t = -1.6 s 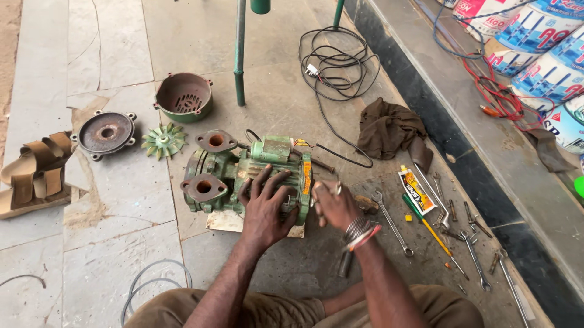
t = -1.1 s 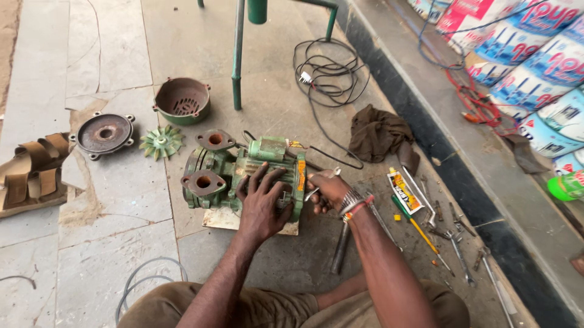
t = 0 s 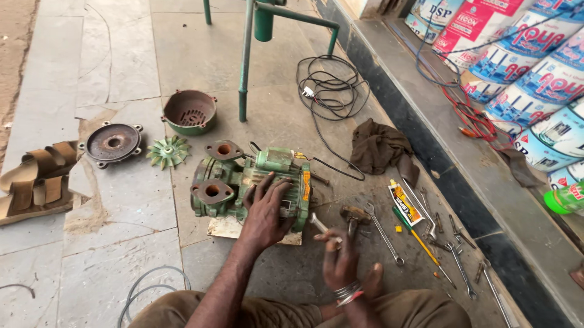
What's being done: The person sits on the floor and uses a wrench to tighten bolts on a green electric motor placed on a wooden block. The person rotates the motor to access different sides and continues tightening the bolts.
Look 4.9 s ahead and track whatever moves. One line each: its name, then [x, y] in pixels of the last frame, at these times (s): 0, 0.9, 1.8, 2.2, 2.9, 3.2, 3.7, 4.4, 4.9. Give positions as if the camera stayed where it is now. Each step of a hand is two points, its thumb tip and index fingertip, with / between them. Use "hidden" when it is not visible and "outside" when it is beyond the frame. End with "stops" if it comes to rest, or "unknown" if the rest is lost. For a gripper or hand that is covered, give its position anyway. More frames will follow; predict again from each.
green electric pump motor with wooden base: [258, 190] [258, 191] [259, 191] [260, 190] [260, 193] [260, 197] [267, 218] [278, 208] [279, 211]
small silver open-ended wrench: [326, 230] [318, 224] [322, 225] [326, 195] [299, 155] [302, 162] [322, 227] hidden hidden
left hand: [293, 219]/[288, 183] [293, 220]/[289, 184] [292, 221]/[292, 185] [292, 221]/[292, 185] [240, 204]/[191, 207] [226, 197]/[187, 192] [234, 179]/[199, 161] [254, 218]/[242, 213] [236, 243]/[253, 236]
right hand: [331, 239]/[327, 235] [314, 234]/[315, 224] [317, 220]/[314, 214] [323, 194]/[322, 200] [294, 146]/[289, 156] [301, 159]/[294, 165] [319, 227]/[317, 222] [307, 218]/[309, 202] [311, 255]/[309, 229]

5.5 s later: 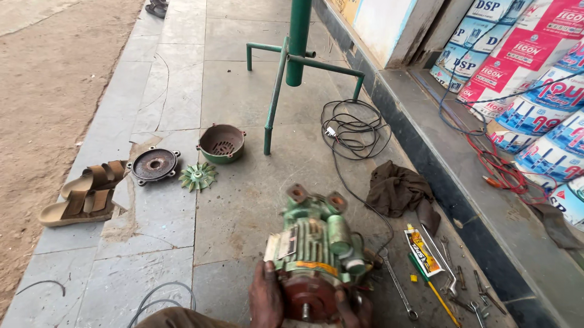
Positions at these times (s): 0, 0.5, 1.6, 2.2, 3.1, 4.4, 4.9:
green electric pump motor with wooden base: [312, 255] [329, 231] [333, 214] [333, 216] stops
small silver open-ended wrench: hidden hidden [409, 242] [387, 184] [377, 188] [376, 203] [392, 210]
left hand: [266, 258]/[272, 262] [297, 206]/[299, 217] [311, 193]/[299, 202] [315, 196]/[301, 181] stops
right hand: [338, 285]/[340, 274] [352, 228]/[355, 248] [415, 233]/[407, 239] [401, 169]/[398, 172] [382, 174]/[385, 175] [383, 205]/[376, 196] [391, 212]/[398, 214]

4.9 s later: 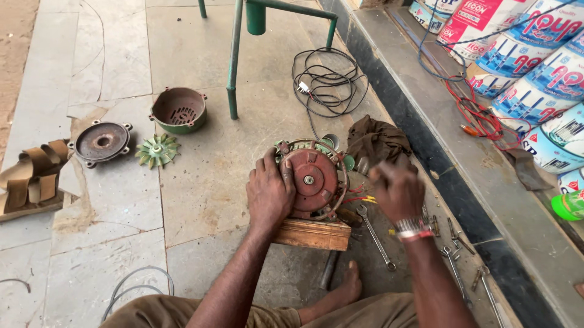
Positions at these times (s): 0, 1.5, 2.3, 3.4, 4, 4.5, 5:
small silver open-ended wrench: [368, 168] [356, 213] [353, 212] [352, 201] [348, 217] [349, 219] [355, 219]
left hand: [288, 162]/[273, 149] [330, 213]/[332, 200] [320, 198]/[324, 197] [305, 191]/[308, 178] [305, 194]/[308, 178] [305, 197]/[309, 178] [275, 185]/[273, 172]
right hand: [367, 170]/[375, 172] [353, 214]/[349, 207] [353, 212]/[351, 206] [346, 197]/[346, 196] [361, 227]/[347, 211] [353, 229]/[347, 213] [364, 227]/[358, 212]

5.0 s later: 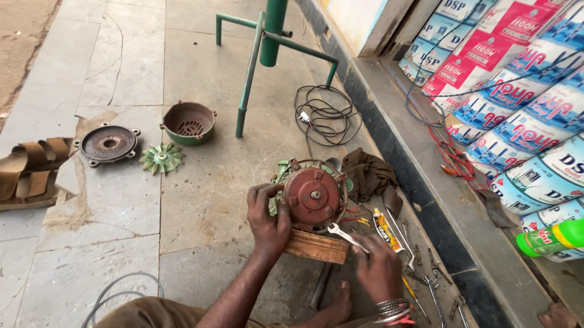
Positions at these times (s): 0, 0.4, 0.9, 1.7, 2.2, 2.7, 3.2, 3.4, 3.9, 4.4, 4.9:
small silver open-ended wrench: [349, 240] [333, 246] [351, 235] [346, 218] [348, 219] [344, 240] [351, 228] [348, 228] [345, 239] [353, 232] [348, 223]
left hand: [281, 200]/[281, 187] [291, 202]/[293, 192] [298, 206]/[300, 196] [305, 212]/[306, 198] stops
right hand: [357, 248]/[353, 234] [332, 255]/[336, 244] [365, 243]/[364, 241] [350, 212]/[352, 207] [351, 212]/[351, 205] [354, 240]/[351, 236] [351, 223]/[360, 219] [348, 223]/[353, 221] [354, 238]/[354, 240] [360, 226]/[366, 227] [350, 215]/[353, 207]

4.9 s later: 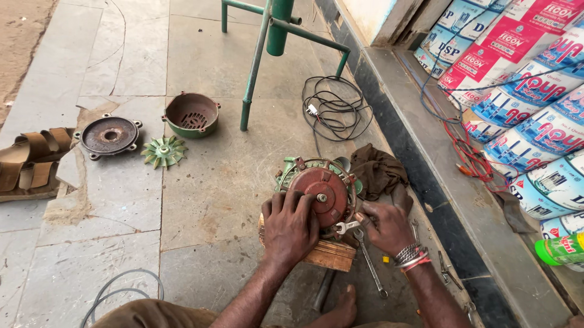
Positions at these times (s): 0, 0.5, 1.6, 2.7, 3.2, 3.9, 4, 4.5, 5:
small silver open-ended wrench: [356, 224] [353, 220] [357, 228] [384, 233] [254, 258] [263, 218] stops
left hand: [313, 214]/[310, 197] [313, 212]/[310, 197] [312, 213]/[307, 194] [271, 206]/[271, 195] [256, 258]/[262, 251] [263, 218]/[263, 211] [264, 218]/[264, 213] [262, 220]/[260, 215] [254, 223]/[260, 216]
right hand: [358, 216]/[362, 207] [353, 209]/[359, 199] [364, 216]/[368, 215] [381, 241]/[374, 234] [305, 272]/[310, 266] [321, 244]/[324, 240] stops

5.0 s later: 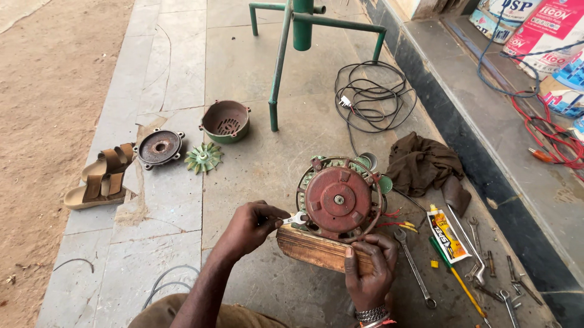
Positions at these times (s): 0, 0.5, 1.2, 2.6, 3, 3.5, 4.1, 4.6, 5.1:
green electric pump motor with wooden base: [339, 202] [338, 203] [338, 201] [337, 200] [337, 200] [336, 199] [338, 199] [348, 193] [347, 196]
small silver open-ended wrench: [286, 221] [284, 222] [287, 209] [282, 221] [283, 215] [284, 213] [283, 211] [301, 225] [305, 232]
left hand: [281, 225]/[287, 218] [278, 225]/[285, 220] [285, 212]/[295, 210] [271, 226]/[280, 216] [277, 220]/[283, 216] [277, 218]/[283, 212] [278, 211]/[279, 206] [298, 225]/[296, 223] [275, 226]/[289, 220]
right hand: [350, 248]/[355, 245] [348, 248]/[354, 245] [349, 248]/[354, 244] [348, 245]/[352, 242] [348, 245]/[352, 242] [346, 245]/[351, 244] [356, 248]/[375, 237] [397, 202]/[405, 194] [389, 228]/[395, 216]

